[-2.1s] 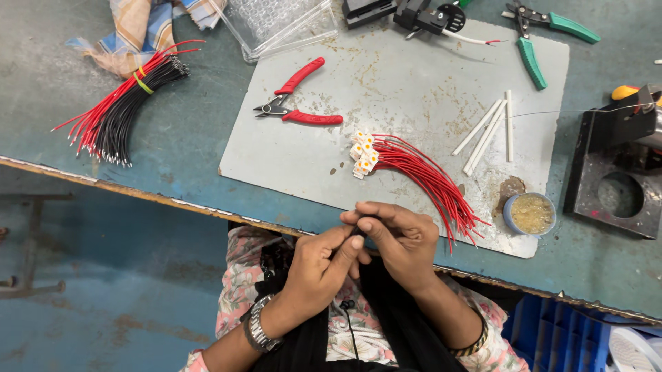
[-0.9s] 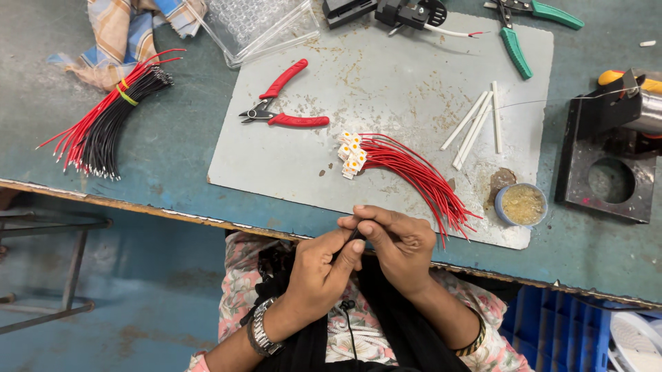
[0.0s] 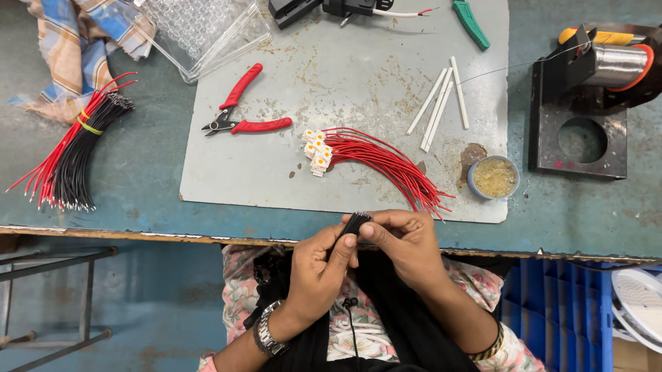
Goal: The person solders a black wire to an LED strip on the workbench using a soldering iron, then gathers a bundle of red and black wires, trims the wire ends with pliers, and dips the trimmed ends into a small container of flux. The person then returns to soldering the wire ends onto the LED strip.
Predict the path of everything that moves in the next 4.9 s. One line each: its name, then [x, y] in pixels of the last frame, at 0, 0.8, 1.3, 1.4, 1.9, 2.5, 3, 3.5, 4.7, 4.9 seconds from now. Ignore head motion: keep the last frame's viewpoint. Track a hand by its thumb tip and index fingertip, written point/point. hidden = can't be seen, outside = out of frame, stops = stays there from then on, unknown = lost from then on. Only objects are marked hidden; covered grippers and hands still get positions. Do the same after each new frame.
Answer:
small bunch of black wires: [351, 229] [255, 256] [379, 256] [382, 256] [375, 249] [376, 250] [374, 248] [375, 249] [370, 247] [372, 244]
small blue flux cup: [493, 178] [494, 180] [433, 225] [427, 224] [418, 230] [416, 240] [414, 240] [421, 233] [420, 233] [416, 236]
left hand: [351, 237]/[361, 235] [250, 265]/[260, 259] [375, 257]/[368, 270] [379, 255]/[370, 269] [374, 248]/[350, 265] [375, 245]/[350, 265] [378, 243]/[351, 262] [375, 244]/[350, 263] [373, 246]/[359, 260] [374, 244]/[356, 259]
right hand: [364, 228]/[353, 221] [467, 203]/[549, 164] [423, 246]/[523, 207] [417, 247]/[515, 198] [412, 249]/[505, 189] [408, 256]/[501, 209] [408, 258]/[499, 209] [412, 247]/[507, 200] [412, 251]/[509, 201] [409, 255]/[503, 204]

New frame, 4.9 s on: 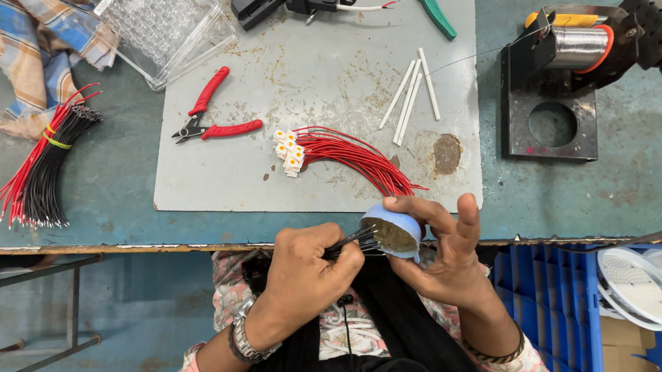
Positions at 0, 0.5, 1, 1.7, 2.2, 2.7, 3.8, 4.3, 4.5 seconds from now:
left hand: [351, 243]/[334, 258] [352, 244]/[334, 259] [344, 247]/[342, 253] [353, 243]/[351, 249] [351, 240]/[343, 255] [354, 236]/[341, 256] [346, 236]/[334, 247] stops
right hand: [389, 251]/[470, 195] [391, 248]/[477, 196] [395, 244]/[488, 191] [393, 249]/[479, 193] [391, 252]/[475, 194] [390, 250]/[473, 186] [392, 249]/[481, 189] [389, 251]/[473, 190] [389, 250]/[474, 188]

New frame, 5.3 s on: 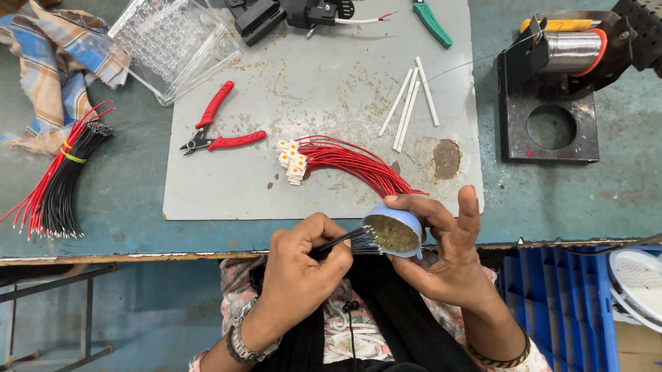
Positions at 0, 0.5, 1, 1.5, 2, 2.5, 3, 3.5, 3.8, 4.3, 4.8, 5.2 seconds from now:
small blue flux cup: [393, 230] [388, 236] [386, 238] [385, 235] [381, 237] [385, 234] [380, 236] [393, 230] [391, 233] stops
right hand: [392, 251]/[473, 187] [388, 256]/[464, 192] [386, 260]/[460, 197] [387, 257]/[457, 193] [384, 259]/[451, 196] [387, 255]/[456, 191] [384, 259]/[450, 194] [392, 250]/[470, 187] [389, 254]/[467, 192] [385, 259]/[456, 196] [389, 252]/[468, 190] [388, 254]/[465, 194]

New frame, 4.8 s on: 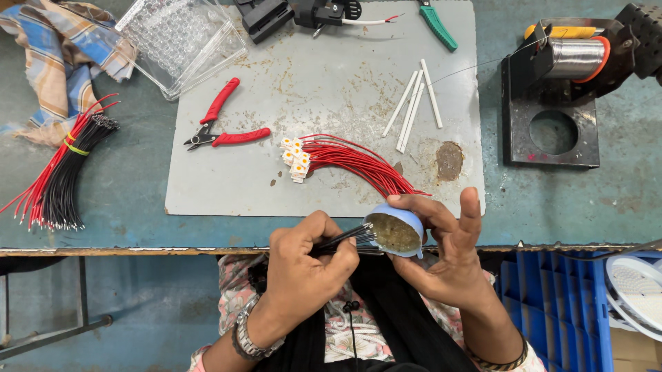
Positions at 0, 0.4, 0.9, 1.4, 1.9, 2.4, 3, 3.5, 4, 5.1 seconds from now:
small bunch of black wires: [341, 240] [340, 240] [343, 236] [334, 239] [335, 238] [336, 231] [342, 232] [340, 233] [345, 233] [331, 229]
right hand: [392, 251]/[474, 189] [391, 252]/[472, 193] [386, 258]/[459, 193] [389, 252]/[471, 188] [392, 252]/[474, 188] [391, 251]/[472, 186] [390, 255]/[469, 190] [395, 248]/[478, 185] [394, 252]/[477, 189] [401, 250]/[487, 211]

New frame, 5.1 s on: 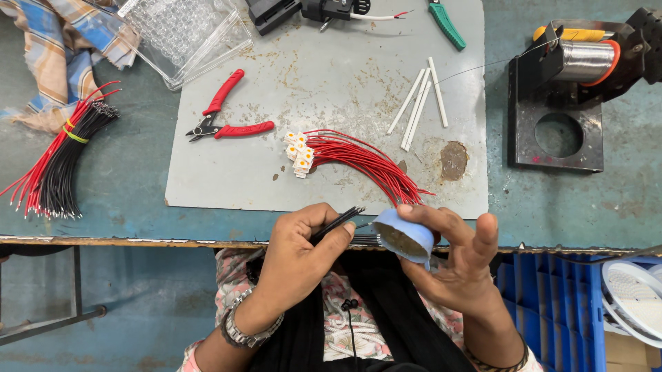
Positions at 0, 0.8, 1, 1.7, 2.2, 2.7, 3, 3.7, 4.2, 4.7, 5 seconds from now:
small bunch of black wires: [333, 226] [342, 238] [340, 237] [342, 234] [340, 231] [335, 228] [335, 229] [339, 231] [337, 225] [341, 224] [345, 226]
small blue flux cup: [403, 236] [414, 221] [413, 221] [410, 222] [422, 216] [402, 226] [399, 227] [395, 234] [400, 229] [396, 233] [394, 233]
left hand: [350, 229]/[342, 243] [356, 240]/[354, 228] [353, 240]/[353, 226] [356, 236]/[356, 223] [354, 234]/[351, 226] [348, 232]/[338, 235] [347, 233]/[336, 236] [349, 236]/[327, 247] [353, 233]/[332, 240] stops
right hand: [402, 250]/[492, 214] [408, 249]/[515, 176] [407, 248]/[512, 174] [404, 253]/[510, 169] [412, 245]/[527, 169] [397, 250]/[497, 184] [394, 252]/[493, 184] [391, 256]/[492, 201] [395, 253]/[502, 194] [392, 258]/[495, 199] [391, 257]/[496, 199]

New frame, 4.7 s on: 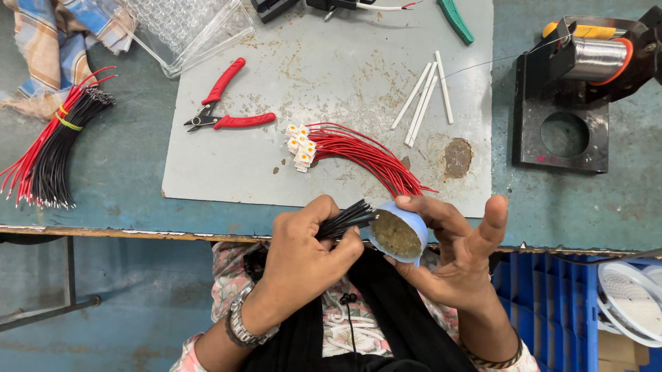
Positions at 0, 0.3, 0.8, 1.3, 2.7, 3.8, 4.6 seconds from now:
small bunch of black wires: [342, 221] [346, 222] [346, 223] [342, 223] hidden [256, 196] [263, 199]
small blue flux cup: [398, 231] [397, 232] [404, 225] [406, 222] [418, 167] [460, 92] [460, 92]
black plug housing with white cable: [336, 3] [336, 3] [336, 3] [336, 3] [336, 3] [336, 3] outside
right hand: [392, 256]/[502, 201] [391, 255]/[502, 201] [396, 248]/[506, 193] [398, 245]/[507, 191] [398, 193]/[449, 129] [403, 27]/outside [374, 2]/outside

